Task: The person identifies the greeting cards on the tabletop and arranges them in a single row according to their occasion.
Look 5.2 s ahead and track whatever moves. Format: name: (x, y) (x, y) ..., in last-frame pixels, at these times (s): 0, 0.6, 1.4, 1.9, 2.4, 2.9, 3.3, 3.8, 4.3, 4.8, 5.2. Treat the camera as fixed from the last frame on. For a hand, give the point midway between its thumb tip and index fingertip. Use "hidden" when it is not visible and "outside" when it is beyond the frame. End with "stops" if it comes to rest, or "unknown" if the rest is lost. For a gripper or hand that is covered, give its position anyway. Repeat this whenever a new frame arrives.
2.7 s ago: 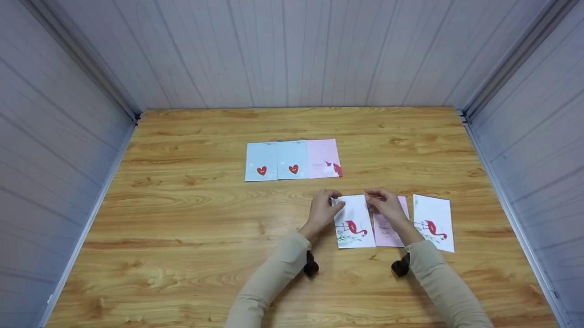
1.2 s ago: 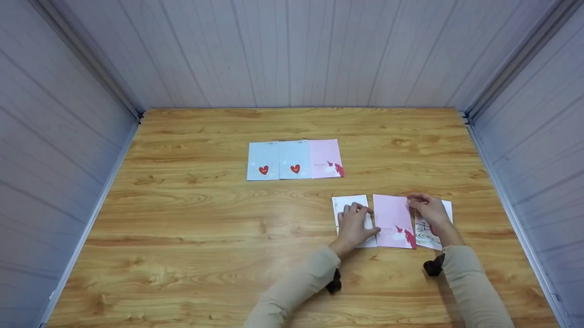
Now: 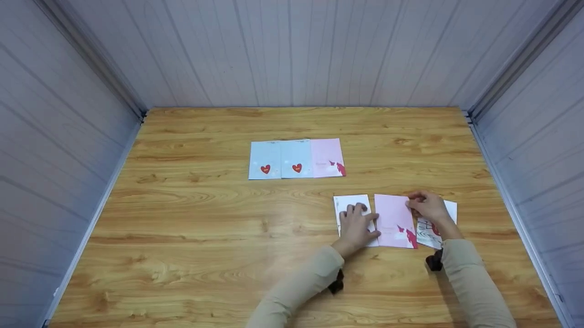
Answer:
pink butterfly greeting card: (395, 220) (396, 219) (397, 208) (392, 190) (378, 174) (369, 162) (364, 158) (360, 156) stops
left hand: (377, 222) (375, 222) (376, 228) (373, 212) (360, 189) (351, 179) (349, 172) stops
right hand: (405, 198) (408, 195) (411, 182) (404, 179) (392, 184) (383, 175) (379, 169) (376, 168) stops

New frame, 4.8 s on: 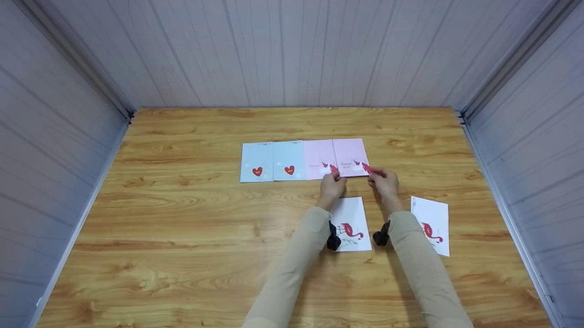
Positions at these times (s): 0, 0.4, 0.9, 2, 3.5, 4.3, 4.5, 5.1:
white flamingo greeting card: (350, 223) (350, 223) (350, 223) (350, 223) (350, 214) (361, 194) (363, 188) (375, 176)
left hand: (341, 177) (341, 177) (337, 179) (331, 206) (330, 217) (335, 214) (339, 209) (358, 199)
right hand: (367, 171) (367, 171) (369, 172) (365, 191) (366, 191) (376, 182) (376, 187) (390, 192)

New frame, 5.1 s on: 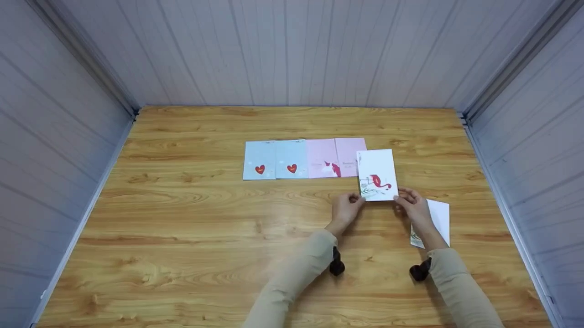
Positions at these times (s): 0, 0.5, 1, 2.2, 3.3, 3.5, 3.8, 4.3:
white flamingo greeting card: (377, 175) (386, 167) (392, 159) (386, 154) stops
left hand: (360, 197) (369, 189) (375, 180) (372, 172) (374, 180) (380, 191) (390, 210) (408, 231)
right hand: (392, 191) (401, 183) (407, 174) (404, 168) (417, 169) (426, 176) (438, 190) (448, 201)

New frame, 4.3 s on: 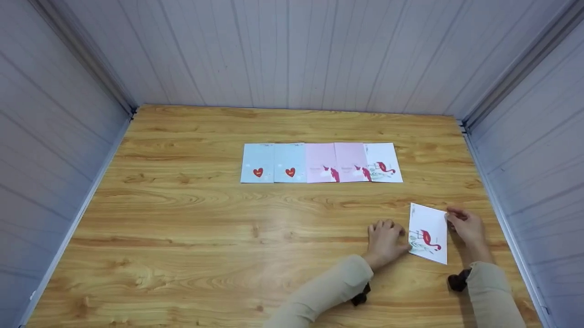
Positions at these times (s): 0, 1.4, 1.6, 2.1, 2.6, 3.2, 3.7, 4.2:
white flamingo greeting card: (428, 233) (424, 225) (425, 222) (426, 218) (413, 200) (420, 180) (420, 164) (418, 161)
left hand: (405, 238) (401, 235) (398, 231) (398, 233) (393, 219) (404, 197) (404, 182) (407, 180)
right hand: (446, 209) (443, 206) (447, 206) (447, 200) (428, 203) (435, 194) (437, 179) (434, 174)

